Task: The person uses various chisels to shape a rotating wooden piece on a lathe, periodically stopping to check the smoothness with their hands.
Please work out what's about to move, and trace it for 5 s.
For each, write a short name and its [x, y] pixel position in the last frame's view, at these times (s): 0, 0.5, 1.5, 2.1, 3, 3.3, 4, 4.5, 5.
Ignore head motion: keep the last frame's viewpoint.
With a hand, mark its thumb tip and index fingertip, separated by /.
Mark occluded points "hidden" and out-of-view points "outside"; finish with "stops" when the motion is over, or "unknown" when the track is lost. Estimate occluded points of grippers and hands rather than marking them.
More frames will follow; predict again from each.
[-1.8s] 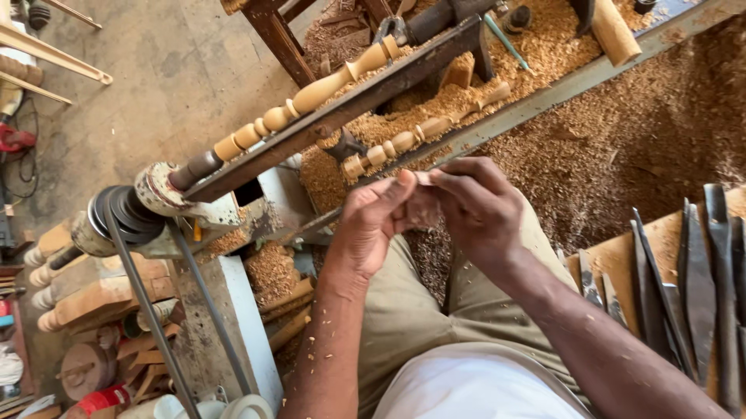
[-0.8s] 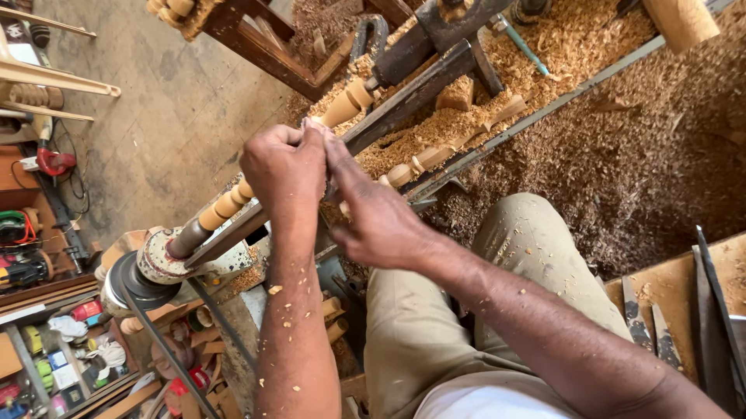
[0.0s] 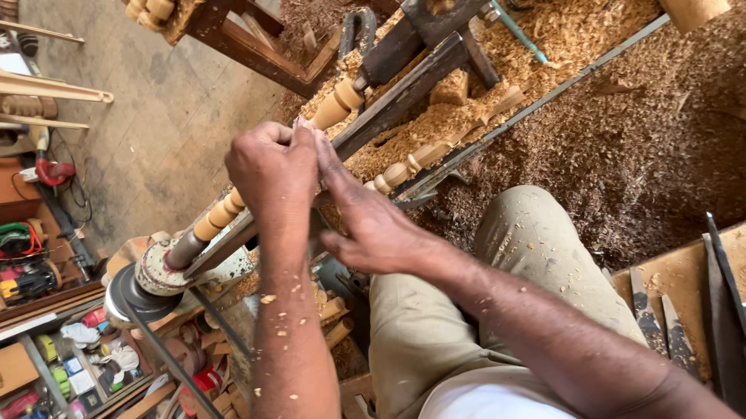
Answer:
small folded piece of sandpaper: [303, 125] [312, 123] [321, 129] [327, 167] [345, 110] [336, 107] [333, 136] [322, 139] [333, 108]
left hand: [300, 128]/[302, 146] [307, 120]/[305, 142] [317, 130]/[311, 150] [305, 135]/[314, 159] [297, 128]/[310, 135] [306, 122]/[313, 130] [300, 147]/[314, 150] [289, 123]/[300, 136] [287, 121]/[304, 132]
right hand: [338, 227]/[330, 122] [341, 225]/[332, 117] [355, 230]/[347, 126] [341, 200]/[339, 129] [345, 116]/[328, 84] [334, 108]/[337, 82] [327, 134]/[330, 118] [326, 135]/[327, 133] [324, 102]/[338, 111]

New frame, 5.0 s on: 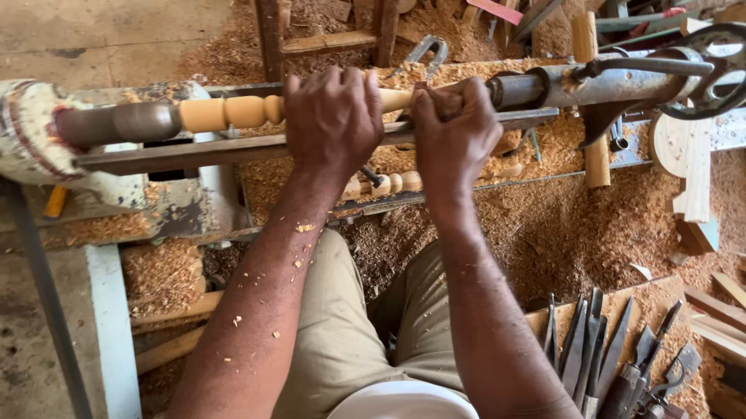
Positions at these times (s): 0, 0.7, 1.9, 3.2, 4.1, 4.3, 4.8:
small folded piece of sandpaper: [434, 99] [406, 136] [420, 108] [418, 148] [424, 113] [422, 110] [420, 134]
left hand: [370, 76]/[356, 95] [396, 125]/[386, 132] [417, 86]/[397, 92] [426, 113]/[420, 121] [426, 99]/[405, 105] [425, 100]/[411, 104] [429, 103]/[417, 109]
right hand: [428, 89]/[439, 104] [388, 176]/[410, 143] [345, 191]/[420, 112] [389, 227]/[465, 141] [336, 173]/[428, 128] [333, 188]/[420, 129] [368, 197]/[478, 142]

